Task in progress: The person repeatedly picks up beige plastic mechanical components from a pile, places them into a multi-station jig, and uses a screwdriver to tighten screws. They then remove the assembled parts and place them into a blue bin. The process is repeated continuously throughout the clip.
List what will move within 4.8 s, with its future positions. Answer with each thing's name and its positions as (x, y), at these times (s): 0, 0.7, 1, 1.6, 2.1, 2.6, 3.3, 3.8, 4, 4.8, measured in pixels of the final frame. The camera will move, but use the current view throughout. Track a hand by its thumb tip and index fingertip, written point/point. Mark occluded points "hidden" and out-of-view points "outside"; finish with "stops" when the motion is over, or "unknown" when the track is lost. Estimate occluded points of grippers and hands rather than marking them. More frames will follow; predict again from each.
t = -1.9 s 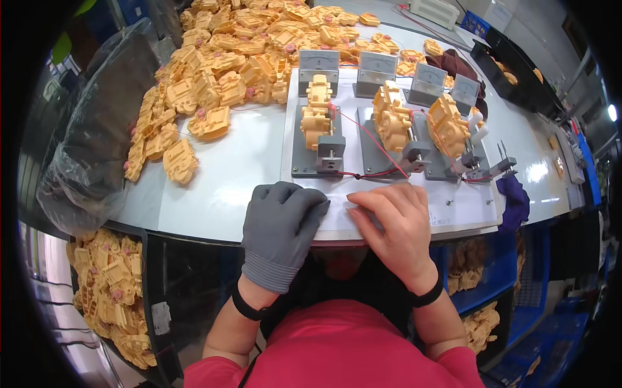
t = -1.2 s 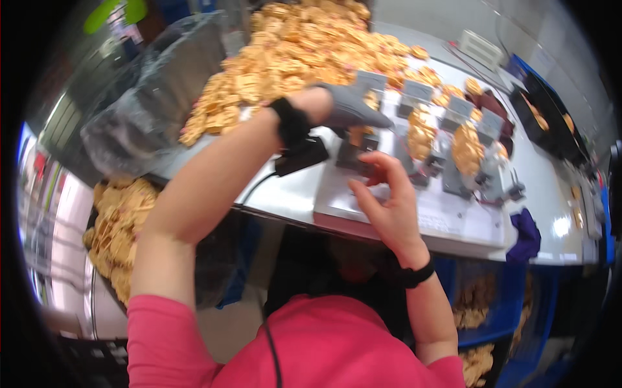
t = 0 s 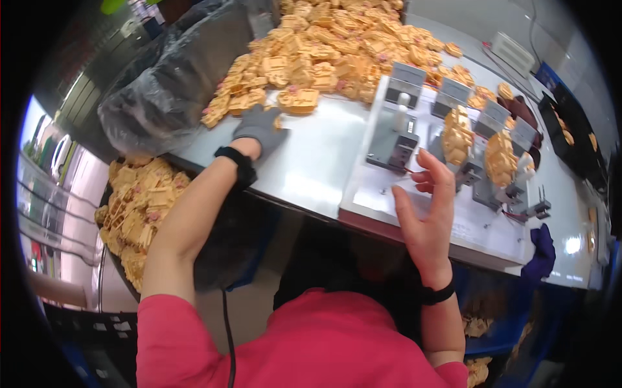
beige plastic gearbox: (275, 117) (340, 96) (356, 88) (362, 88) (389, 86) (379, 104) (402, 113) stops
left hand: (284, 130)/(275, 107) (320, 76)/(348, 87) (334, 70)/(362, 87) (343, 71)/(367, 90) (391, 78)/(381, 63) (334, 102)/(360, 86) (362, 182)/(367, 164) (360, 189)/(359, 180) (377, 194)/(377, 185) (372, 200)/(373, 191)
right hand: (396, 192)/(419, 152) (386, 191)/(400, 153) (383, 195)/(398, 161) (385, 194)/(399, 161) (378, 197)/(393, 163) (362, 184)/(381, 156) (432, 208)/(442, 206) (439, 218)/(442, 212) stops

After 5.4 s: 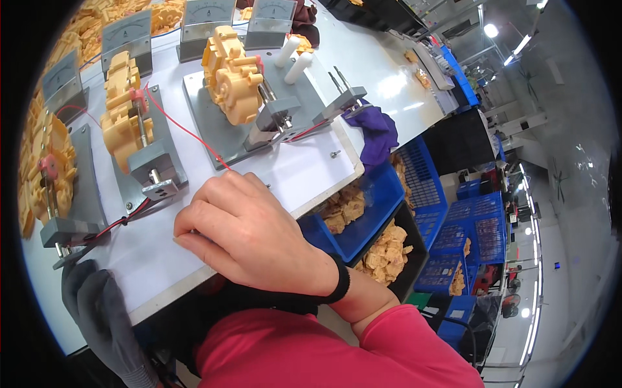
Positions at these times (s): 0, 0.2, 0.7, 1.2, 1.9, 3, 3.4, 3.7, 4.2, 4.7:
left hand: (105, 289)/(101, 275) (105, 292)/(100, 277) (113, 288)/(106, 278) (122, 283)/(113, 275) unknown

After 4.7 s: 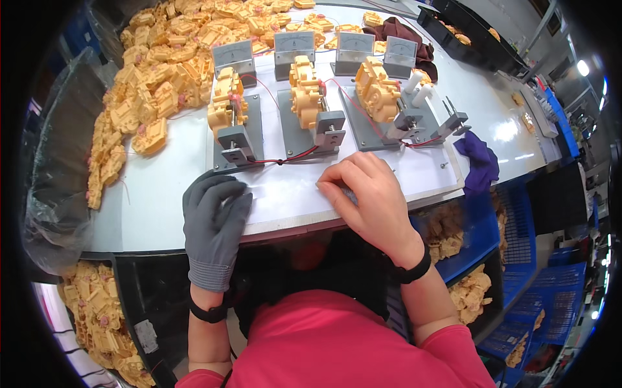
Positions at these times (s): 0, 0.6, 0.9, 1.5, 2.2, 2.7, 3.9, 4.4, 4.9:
beige plastic gearbox: (305, 92) (304, 103) (286, 95) (414, 243) hidden hidden hidden hidden hidden
left hand: (243, 203)/(235, 187) (291, 113)/(324, 89) (282, 94)/(307, 82) (411, 277)/(458, 232) (242, 215)/(246, 199) (251, 228)/(252, 212) (278, 238)/(279, 222) (258, 232)/(259, 222) (245, 230)/(243, 219)
right hand: (327, 188)/(332, 181) (317, 161)/(326, 132) (307, 167)/(316, 142) (428, 259)/(447, 246) (455, 193)/(456, 183) (404, 183)/(403, 174) (402, 178)/(401, 173) (387, 179)/(390, 172) (387, 183)/(391, 174)

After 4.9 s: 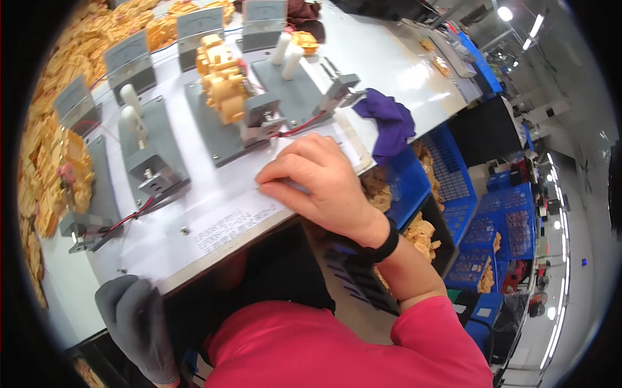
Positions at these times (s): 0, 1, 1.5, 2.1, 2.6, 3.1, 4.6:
left hand: (145, 292)/(137, 282) (125, 269)/(120, 262) (125, 271)/(120, 266) (125, 273)/(120, 267) (127, 272)/(121, 266) (126, 271)/(121, 265) (259, 88)/(256, 72)
right hand: (271, 188)/(271, 178) (275, 185)/(276, 176) (276, 184)/(276, 175) (276, 179)/(279, 173) (276, 181)/(275, 171) (271, 187)/(275, 176) (282, 146)/(286, 118)

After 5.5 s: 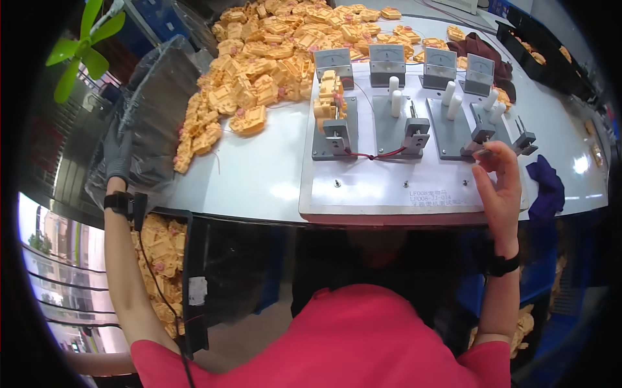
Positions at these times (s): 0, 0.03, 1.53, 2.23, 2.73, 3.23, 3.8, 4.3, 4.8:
left hand: (128, 132)/(122, 121) (136, 127)/(130, 114) (295, 197)/(296, 173) (292, 191)/(293, 166) (292, 190)/(292, 167) (295, 190)/(295, 166) (310, 204)/(308, 172) (316, 201)/(312, 170) (309, 115)/(312, 91)
right hand: (475, 170)/(486, 144) (475, 169)/(487, 143) (335, 186)/(343, 181) (333, 185)/(345, 187) (337, 186)/(347, 192) (341, 186)/(349, 191) (342, 192)/(343, 186) (346, 186)/(349, 181) (334, 171)/(345, 133)

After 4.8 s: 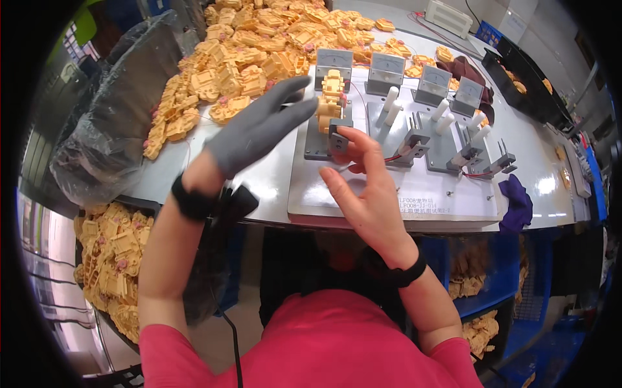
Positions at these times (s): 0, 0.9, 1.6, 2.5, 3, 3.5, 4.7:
beige plastic gearbox: (330, 101) (90, 84) hidden hidden hidden hidden hidden
beige plastic gearbox: (228, 109) (228, 109) (248, 126) (286, 80) (289, 82) (316, 72) (327, 104)
left hand: (310, 111)/(309, 88) (95, 89)/(88, 78) (248, 126)/(233, 113) (272, 67)/(277, 85) (276, 64)/(285, 90) (321, 78)/(302, 51) (287, 199)/(283, 163)
right hand: (327, 173)/(343, 136) (327, 194)/(336, 159) (330, 192)/(339, 154) (322, 192)/(330, 158) (319, 193)/(327, 156) (320, 191)/(330, 158) (333, 196)/(337, 185)

